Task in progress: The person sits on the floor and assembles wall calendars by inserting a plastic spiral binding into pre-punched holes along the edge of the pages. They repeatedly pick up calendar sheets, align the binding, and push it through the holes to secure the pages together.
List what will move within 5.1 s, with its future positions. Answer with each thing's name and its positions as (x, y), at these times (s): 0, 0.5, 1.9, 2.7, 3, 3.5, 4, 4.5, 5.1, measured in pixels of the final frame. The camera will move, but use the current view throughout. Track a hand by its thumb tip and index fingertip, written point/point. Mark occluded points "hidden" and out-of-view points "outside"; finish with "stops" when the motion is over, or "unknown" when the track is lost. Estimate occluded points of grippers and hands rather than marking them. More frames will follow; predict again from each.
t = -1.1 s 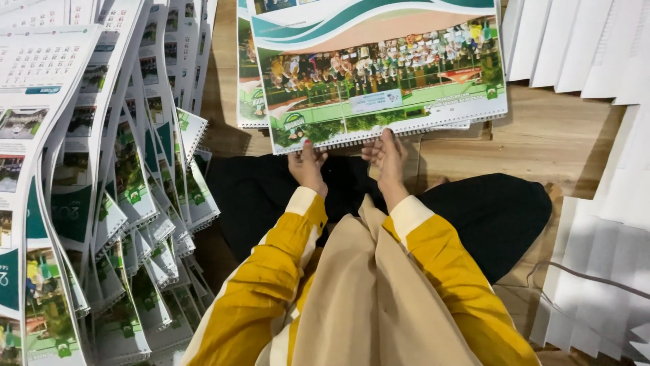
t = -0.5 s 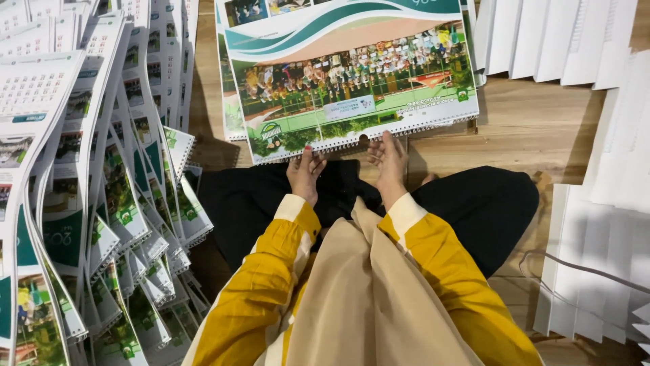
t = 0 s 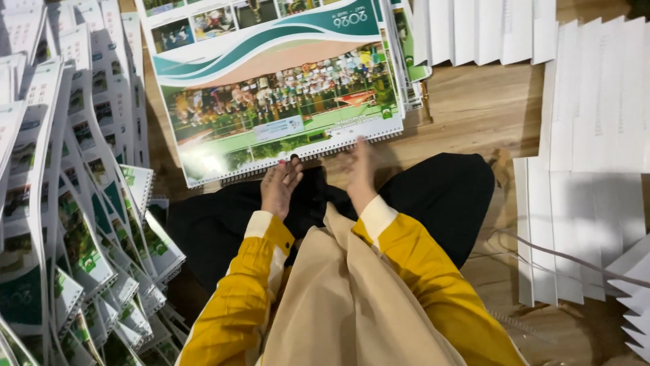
spiral-bound wall calendar: (272, 69) (269, 47) hidden (34, 222) stops
set of punched calendar sheets: (172, 113) (172, 113) (172, 113) (172, 113) (288, 40) stops
left hand: (284, 161)/(287, 165) (277, 139)/(269, 150) unknown
right hand: (356, 139)/(355, 145) (388, 112)/(399, 110) (372, 134)/(373, 133) (418, 111)/(412, 109) (420, 97)/(416, 83) (408, 115)/(407, 109) (413, 113)/(413, 110) (422, 100)/(416, 96) (422, 91)/(412, 86)

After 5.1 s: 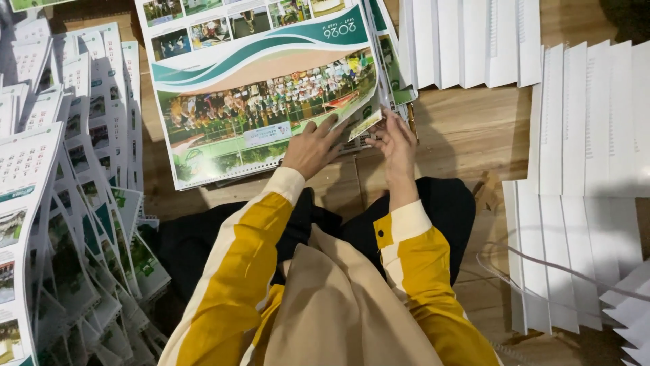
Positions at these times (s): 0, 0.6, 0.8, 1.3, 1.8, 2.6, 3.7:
set of punched calendar sheets: (262, 69) (262, 68) (261, 68) (262, 69) (260, 69) (268, 124) (245, 26)
left hand: (338, 143)/(345, 120) (313, 124)/(342, 101) (330, 136)/(343, 124) (319, 125)/(326, 114) (336, 140)/(345, 128) (311, 230)/(303, 173) (114, 39)/(70, 11)
right hand: (389, 115)/(383, 109) (387, 130)/(387, 129) (388, 132)/(389, 129) (393, 130)/(392, 130) (387, 123)/(387, 119) (385, 135)/(391, 132) outside

